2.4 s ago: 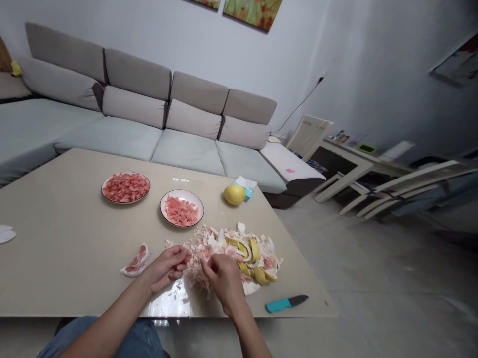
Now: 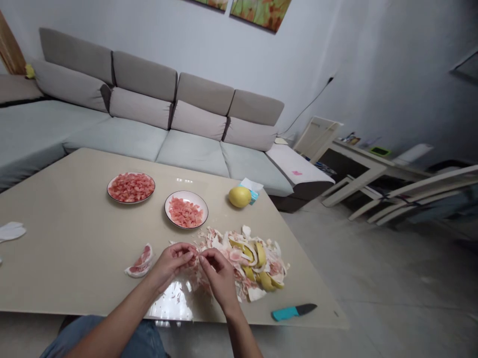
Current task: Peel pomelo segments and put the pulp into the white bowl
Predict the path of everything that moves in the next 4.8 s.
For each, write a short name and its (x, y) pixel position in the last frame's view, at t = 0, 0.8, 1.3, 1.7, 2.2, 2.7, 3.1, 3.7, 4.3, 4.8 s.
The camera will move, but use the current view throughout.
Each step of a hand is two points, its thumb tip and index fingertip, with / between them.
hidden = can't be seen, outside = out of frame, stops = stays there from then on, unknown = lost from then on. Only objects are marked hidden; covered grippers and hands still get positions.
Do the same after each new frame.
pink pomelo pulp piece: (194, 259) (182, 251) (178, 251) (183, 258) (197, 258) (198, 258) (199, 261) (199, 260) (197, 255) (200, 259)
left hand: (195, 253)/(195, 250) (185, 242)/(187, 241) (174, 236)/(181, 237) (182, 238)/(193, 241) (196, 258)/(195, 253) (199, 259)/(199, 253) (201, 263)/(203, 260) (198, 260)/(198, 255) (197, 256)/(196, 253) (200, 259)/(198, 254)
right hand: (202, 257)/(200, 259) (190, 242)/(186, 241) (199, 237)/(194, 235) (186, 263)/(183, 256) (200, 263)/(198, 255) (203, 261)/(198, 257) (205, 263)/(202, 268) (204, 263)/(202, 266) (203, 259)/(197, 258) (205, 260)/(201, 261)

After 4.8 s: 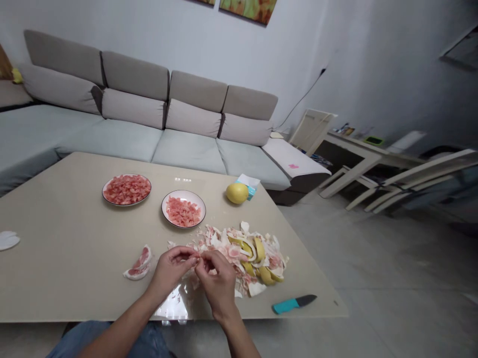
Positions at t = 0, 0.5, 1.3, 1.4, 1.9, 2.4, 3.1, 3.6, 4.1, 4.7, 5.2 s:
pink pomelo pulp piece: (198, 259) (195, 254) (197, 261) (196, 263) (195, 265) (192, 264) (196, 269) (194, 267) (189, 268) (185, 258) (180, 251)
left hand: (197, 258)/(195, 253) (194, 255)/(193, 251) (196, 260)/(196, 257) (195, 262)/(196, 259) (196, 263)/(197, 260) (194, 253)/(200, 258) (198, 264)/(203, 259) (200, 264)/(202, 266) (198, 260)/(195, 268) (180, 241)/(193, 248) (172, 237)/(185, 240)
right hand: (203, 259)/(198, 260) (200, 257)/(194, 253) (202, 259)/(200, 264) (201, 258)/(201, 265) (199, 263)/(197, 258) (201, 263)/(195, 263) (207, 254)/(204, 260) (201, 257)/(200, 263) (210, 251)/(207, 257) (218, 260)/(212, 254) (224, 261)/(220, 259)

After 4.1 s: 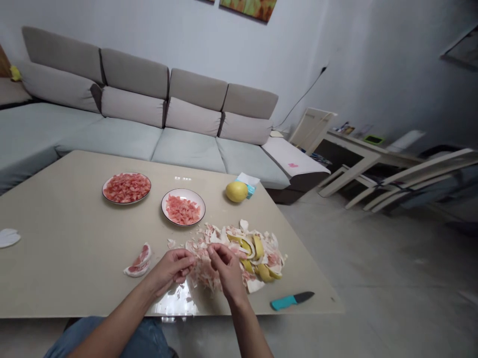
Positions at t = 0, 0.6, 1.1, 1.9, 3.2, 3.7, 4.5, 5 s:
pink pomelo pulp piece: (188, 265) (184, 255) (180, 248) (172, 211) (179, 211) hidden hidden hidden
pomelo segment with white pith: (143, 255) (143, 255) (143, 255) (143, 255) (143, 255) (157, 256) (183, 259) (182, 268)
left hand: (197, 257)/(194, 265) (180, 239)/(192, 245) (171, 235)/(185, 238) (165, 205)/(174, 203) unknown
right hand: (208, 248)/(206, 254) (217, 257)/(211, 251) (222, 258)/(219, 256) (230, 262)/(228, 254) (227, 261)/(223, 263) (211, 259)/(206, 262) (186, 262)/(184, 262) (199, 271)/(190, 270)

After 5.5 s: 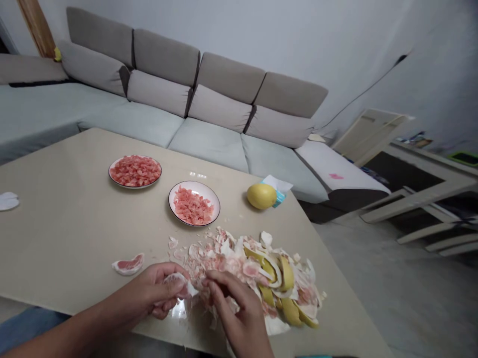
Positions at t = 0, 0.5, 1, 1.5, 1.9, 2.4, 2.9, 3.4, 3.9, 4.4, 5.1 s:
pomelo segment with white pith: (178, 284) (184, 291) (178, 316) (187, 294) (188, 286) (186, 286) (184, 287) (184, 293) (190, 295) (191, 299) (184, 287)
left hand: (189, 279)/(190, 287) (193, 289)/(193, 298) (193, 309)/(190, 326) (191, 293)/(196, 278) (190, 279)/(196, 265) (191, 279)/(191, 285) (189, 277)/(196, 277) (192, 300)/(197, 292) (195, 312)/(194, 290) (196, 318)/(199, 302) (187, 279)/(192, 274)
right hand: (213, 283)/(205, 281) (206, 295)/(198, 294) (239, 269)/(235, 272) (226, 273)/(219, 273) (201, 291)/(191, 282) (200, 299)/(192, 300) (200, 297)/(193, 286) (236, 278)/(231, 273) (204, 295)/(198, 286) (203, 302)/(197, 309) (219, 285)/(216, 275)

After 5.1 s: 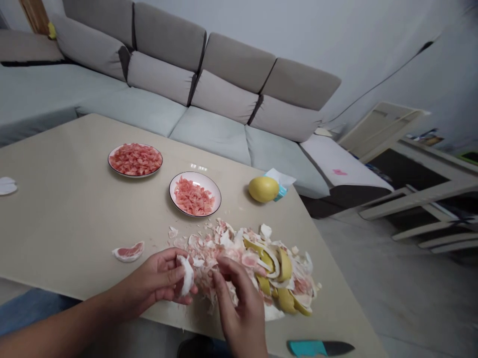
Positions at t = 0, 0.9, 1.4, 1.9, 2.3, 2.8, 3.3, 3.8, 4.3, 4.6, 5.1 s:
pomelo segment with white pith: (184, 275) (183, 272) (187, 281) (186, 280) (186, 275) (186, 278) (187, 281) (191, 291) (181, 289) (183, 277) (184, 283)
left hand: (188, 268)/(192, 264) (192, 270)/(184, 267) (194, 280)/(195, 274) (193, 280)/(195, 272) (192, 280)/(196, 266) (193, 278)/(198, 269) (194, 284)/(198, 277) (192, 304)/(201, 292) (185, 270)/(204, 266) (181, 250)/(197, 263) (184, 259)/(187, 279)
right hand: (219, 274)/(216, 265) (198, 283)/(191, 287) (211, 280)/(206, 288) (247, 267)/(242, 267) (217, 273)/(208, 261) (202, 287)/(195, 276) (201, 283)/(197, 269) (247, 270)/(237, 284) (224, 271)/(216, 263) (220, 270)/(214, 273) (195, 281)/(189, 273)

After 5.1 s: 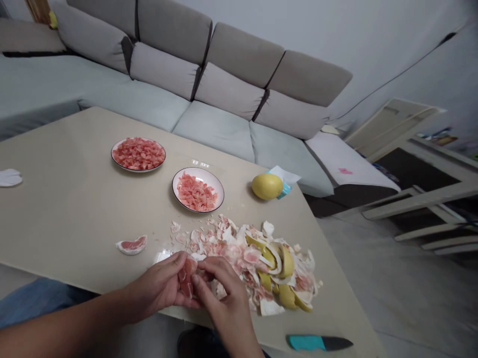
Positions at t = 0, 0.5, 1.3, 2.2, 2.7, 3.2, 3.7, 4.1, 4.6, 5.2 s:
pomelo segment with white pith: (187, 276) (186, 283) (188, 276) (192, 281) (183, 273) (184, 274) (183, 276) (177, 262) (176, 239) (185, 261)
left hand: (187, 253)/(191, 273) (191, 256)/(196, 287) (198, 273)/(193, 279) (200, 272)/(200, 287) (195, 277)/(194, 281) (188, 282)/(186, 290) (193, 283)/(194, 292) (190, 267)/(190, 270) (186, 239)/(188, 240) (192, 260)/(198, 265)
right hand: (198, 275)/(193, 267) (193, 279)/(190, 288) (202, 274)/(199, 280) (209, 271)/(207, 280) (218, 263)/(210, 268) (196, 281)/(192, 264) (198, 271)/(194, 276) (207, 238)/(208, 235) (201, 208)/(195, 206) (202, 255)/(198, 266)

